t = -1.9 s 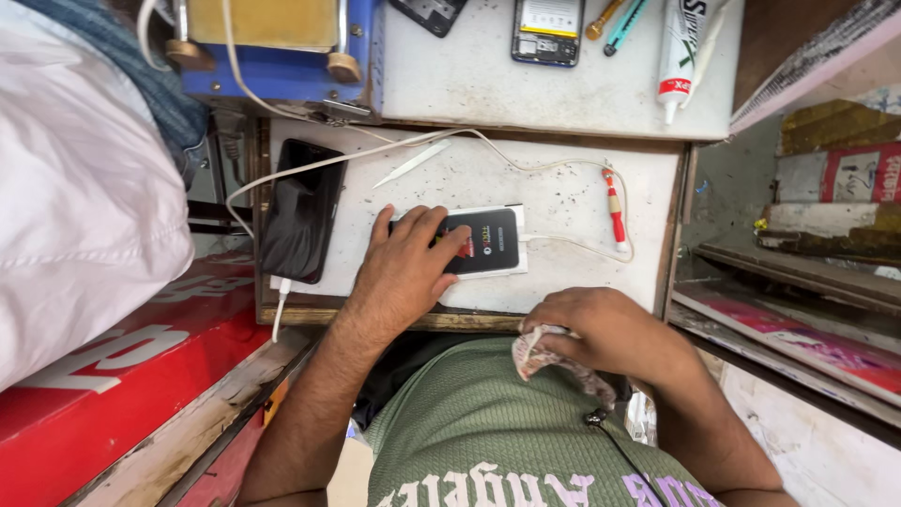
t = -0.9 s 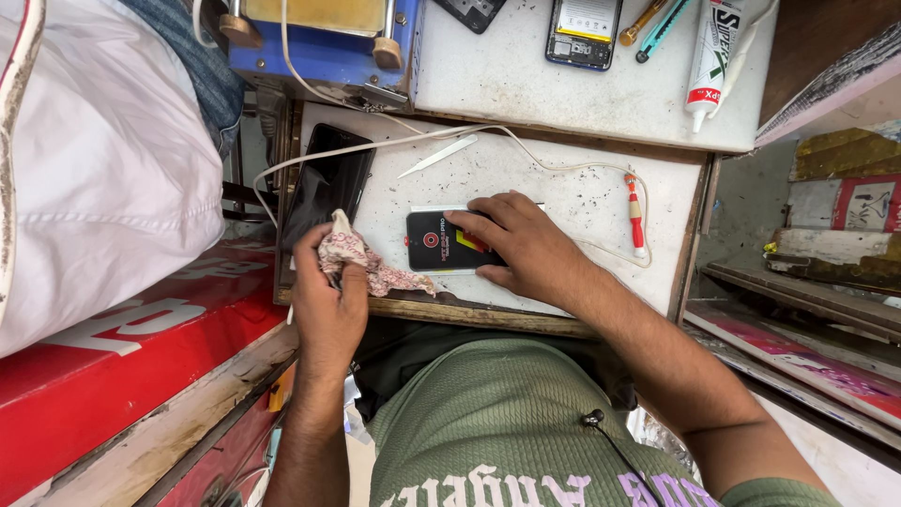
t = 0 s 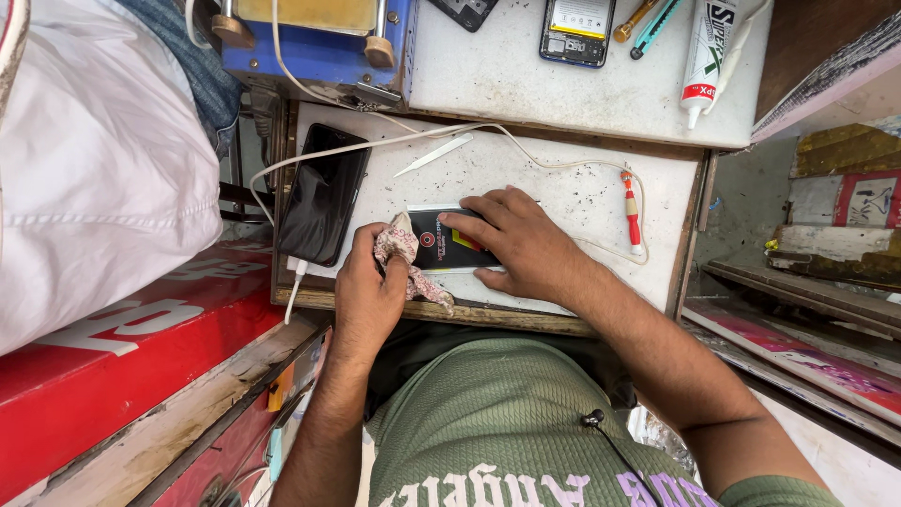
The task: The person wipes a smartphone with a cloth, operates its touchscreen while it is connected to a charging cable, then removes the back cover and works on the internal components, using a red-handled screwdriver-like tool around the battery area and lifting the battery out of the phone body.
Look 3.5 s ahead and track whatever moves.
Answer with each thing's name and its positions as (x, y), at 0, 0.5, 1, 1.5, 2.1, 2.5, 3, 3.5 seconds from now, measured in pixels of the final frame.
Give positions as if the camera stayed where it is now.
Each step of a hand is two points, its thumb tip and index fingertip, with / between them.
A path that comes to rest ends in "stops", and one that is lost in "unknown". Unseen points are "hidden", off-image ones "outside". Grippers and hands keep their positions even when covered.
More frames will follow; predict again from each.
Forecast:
blue smartphone with printed screen film: (465, 238) (527, 220) (477, 220) (470, 220) (510, 193) (477, 224) (469, 246) (487, 224)
pink patterned cloth: (405, 258) (436, 277) (425, 278) (410, 276) (402, 284) (424, 289) (421, 300) (373, 283)
white and orange packaging card: (469, 242) (559, 242) (475, 253) (464, 249) (478, 218) stops
left hand: (397, 255)/(386, 229) (460, 274)/(452, 245) (450, 255)/(423, 202) (433, 255)/(414, 222) (426, 253)/(406, 253) (459, 276)/(421, 196) (454, 288)/(430, 210) (382, 272)/(382, 224)
right hand: (482, 276)/(448, 219) (544, 272)/(583, 183) (490, 263)/(500, 206) (486, 260)/(490, 209) (514, 244)/(546, 186) (491, 271)/(504, 214) (484, 287)/(488, 239) (525, 261)/(526, 197)

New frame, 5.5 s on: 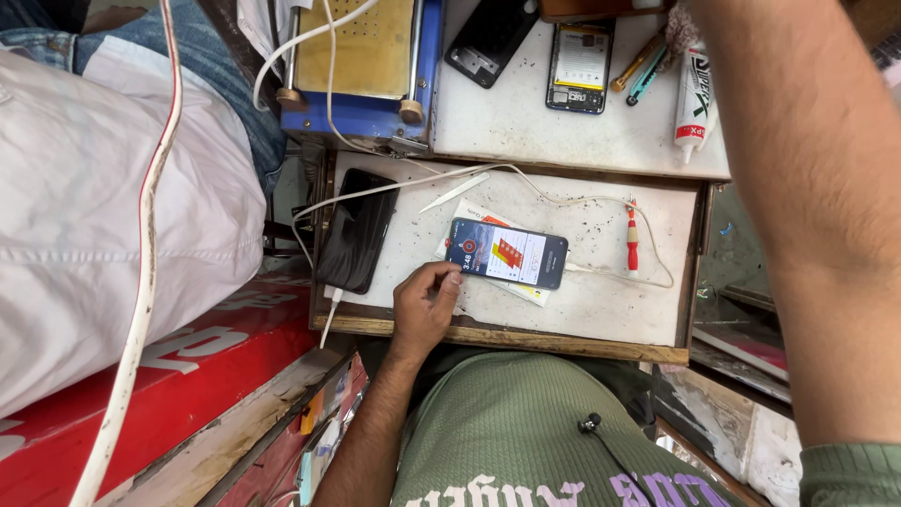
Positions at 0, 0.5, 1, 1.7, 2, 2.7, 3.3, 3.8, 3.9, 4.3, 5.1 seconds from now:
blue smartphone with printed screen film: (507, 253) (507, 253) (507, 253) (502, 254) (500, 254) (500, 255) (505, 266) (504, 275) (504, 271) (509, 256) (518, 271)
pink rubber band: hidden (539, 226) (540, 290) (595, 240) hidden hidden (564, 220) stops
pink rubber band: hidden hidden (487, 295) (415, 262) stops
white charging cable: (584, 197) (584, 197) (584, 197) (590, 198) (588, 199) (583, 202) (583, 202) (583, 391) (583, 389) (635, 286) (680, 328)
left hand: (460, 267)/(460, 259) (469, 289)/(468, 277) (476, 294)/(475, 284) (526, 294)/(536, 256) (528, 297)/(537, 260) (515, 300)/(530, 254) (506, 299)/(521, 269) (509, 306)/(505, 244) (513, 303)/(501, 237) (526, 293)/(499, 220) (521, 319)/(529, 259)

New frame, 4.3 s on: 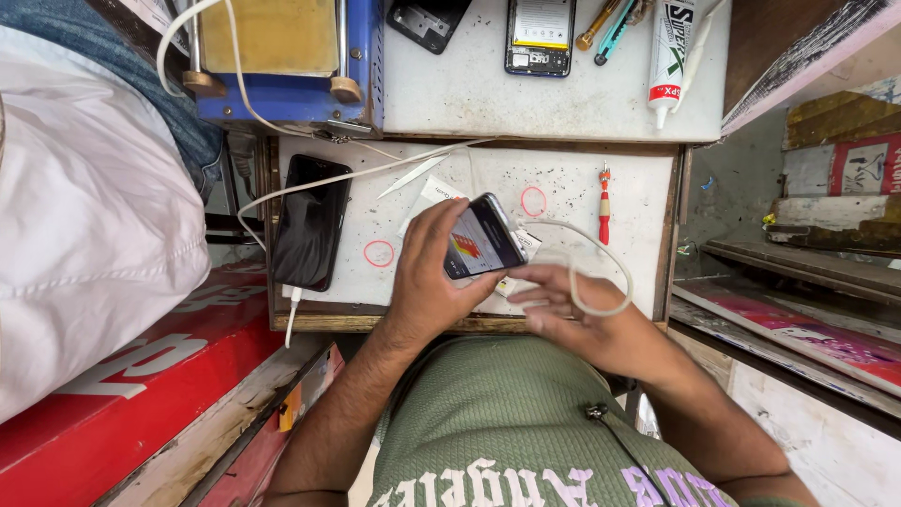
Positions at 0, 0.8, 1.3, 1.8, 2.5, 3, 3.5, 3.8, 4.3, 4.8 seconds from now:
blue smartphone with printed screen film: (476, 242) (485, 260) (485, 258) (488, 257) (489, 262) (493, 259) (495, 263) (495, 280) (498, 290) (507, 268)
white charging cable: (612, 261) (658, 302) (667, 306) (672, 304) (674, 300) (678, 295) (679, 306) (675, 294) (669, 302) (656, 294)
left hand: (500, 275)/(466, 202) (497, 302)/(499, 242) (478, 299)/(492, 242) (487, 301)/(505, 250) (489, 310)/(509, 262) (498, 304)/(518, 262) (509, 293)/(510, 254) (504, 294)/(481, 268) (514, 308)/(494, 288) (482, 281)/(441, 238)
right hand: (534, 319)/(524, 264) (514, 312)/(498, 222) (516, 306)/(504, 216) (524, 301)/(508, 215) (517, 311)/(503, 218) (522, 308)/(506, 207) (530, 273)/(510, 217) (530, 287)/(509, 259) (532, 303)/(519, 280) (569, 256)/(543, 245)

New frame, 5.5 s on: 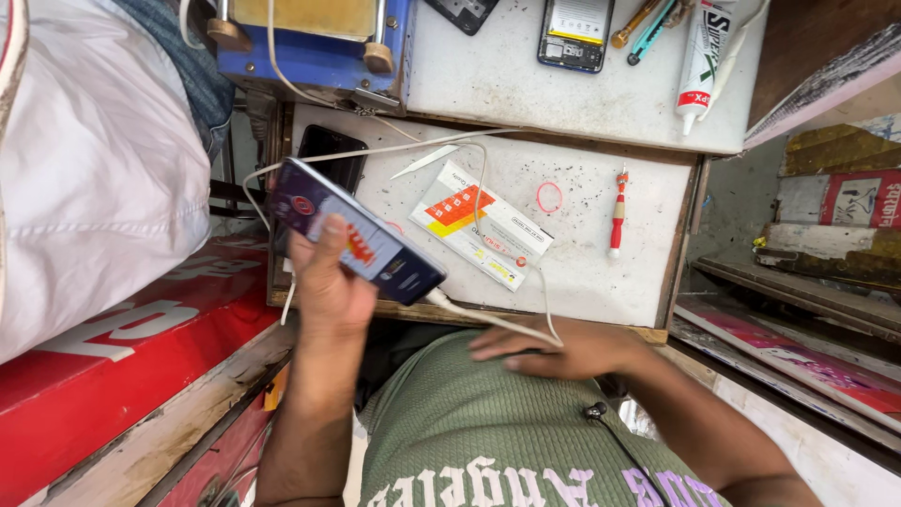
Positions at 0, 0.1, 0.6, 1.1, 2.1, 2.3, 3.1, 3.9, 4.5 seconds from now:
blue smartphone with printed screen film: (356, 232) (338, 247) (452, 253) (485, 269) (390, 192) (391, 194) (545, 272) (527, 283) (532, 289)
pink rubber band: (549, 197) (549, 197) (553, 198) (521, 213) (451, 244) (456, 242) (565, 269) (542, 283) (530, 296)
white charging cable: (555, 338) (502, 379) (526, 355) (548, 353) (527, 357) (517, 357) (426, 276) (440, 254) (439, 251)
left hand: (344, 226)/(333, 195) (335, 238)/(324, 199) (471, 245)/(452, 209) (494, 262)/(494, 218) (374, 179)/(351, 141) (366, 184)/(343, 142) (545, 292)/(540, 259) (535, 291)/(528, 251) (533, 298)/(538, 254)
right hand: (513, 367)/(481, 353) (555, 344)/(525, 336) (556, 217)/(555, 211) (524, 238)/(513, 238) (550, 332)/(551, 326) (599, 325)/(596, 337) (606, 261)/(551, 261) (588, 233)/(559, 248) (648, 238)/(590, 245)

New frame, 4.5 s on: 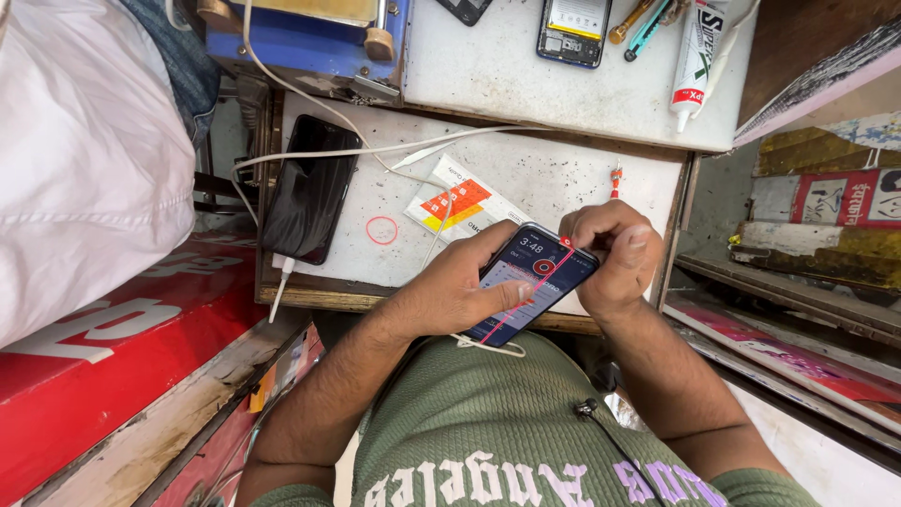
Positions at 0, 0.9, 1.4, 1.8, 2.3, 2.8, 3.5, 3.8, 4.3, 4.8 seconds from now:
blue smartphone with printed screen film: (528, 284) (523, 284) (547, 238) (538, 227) (366, 276) (376, 280) (480, 296) (484, 287) (458, 186) (477, 174)
pink rubber band: (531, 292) (530, 297) (545, 260) (531, 243) (354, 286) (362, 290) (463, 290) (468, 284) (441, 196) (462, 198)
pink rubber band: (381, 230) (381, 230) (381, 230) (381, 230) (381, 230) (386, 246) (554, 268) (630, 216) (488, 239) (525, 230)
white charging cable: (434, 246) (432, 246) (415, 377) (325, 300) (191, 106) (223, 113) (476, 68) (522, 98) (472, 27) (433, 41)
left hand: (529, 294)/(533, 250) (528, 288)/(532, 235) (461, 269)/(452, 247) (384, 383)/(385, 361) (341, 261)/(335, 238) (362, 263)/(348, 231) (484, 279)/(492, 240) (493, 272)/(493, 242) (454, 156)/(443, 125) (450, 161)/(441, 119)
right hand: (644, 233)/(584, 241) (639, 232)/(583, 240) (604, 213)/(594, 197) (595, 228)/(581, 200) (449, 297)/(432, 272) (402, 248)/(402, 241) (609, 232)/(569, 250) (848, 167)/(722, 127) (519, 372)/(505, 309) (628, 257)/(618, 275)

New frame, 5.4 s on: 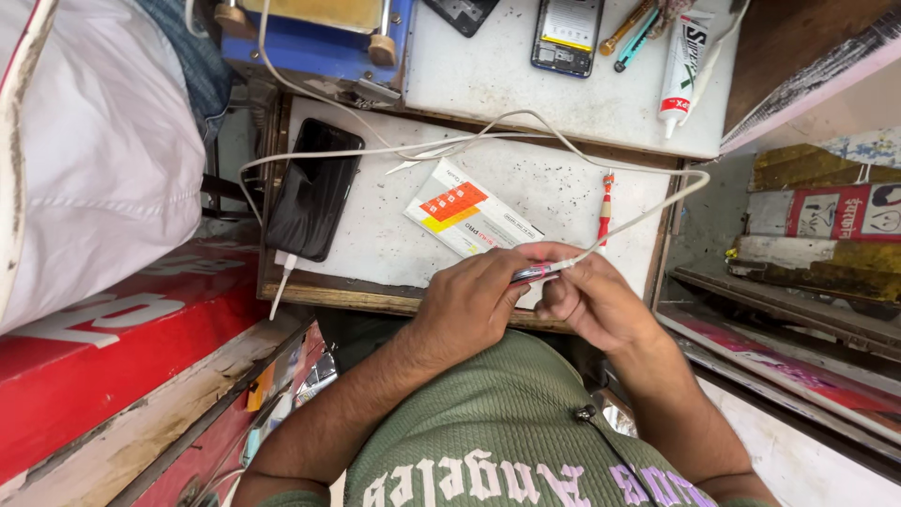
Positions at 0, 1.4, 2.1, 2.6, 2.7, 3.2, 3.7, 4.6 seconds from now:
blue smartphone with printed screen film: (535, 272) (522, 257) (548, 301) (548, 324) (566, 329) (582, 300) (510, 246) (481, 242)
pink rubber band: hidden (514, 273) (541, 318) (544, 339) (560, 345) (577, 318) (509, 260) (486, 253)
pink rubber band: (543, 269) (528, 250) (541, 300) (539, 323) (556, 330) (576, 300) (507, 236) (484, 229)
white charging cable: (591, 159) (461, 117) (378, 158) (382, 242) (427, 352) (292, 318) (221, 299) (221, 299)
left hand: (524, 289)/(526, 259) (463, 263)/(455, 239) (366, 270)/(307, 206) (437, 319)/(436, 279) (432, 299)/(418, 246) (274, 309)/(230, 278) (470, 290)/(466, 214) (457, 286)/(448, 211)
right hand: (574, 262)/(528, 259) (552, 254)/(540, 246) (575, 295)/(564, 284) (578, 315)/(564, 299) (596, 319)/(578, 304) (609, 295)/(592, 282) (548, 179)/(515, 182) (535, 203)/(521, 180)

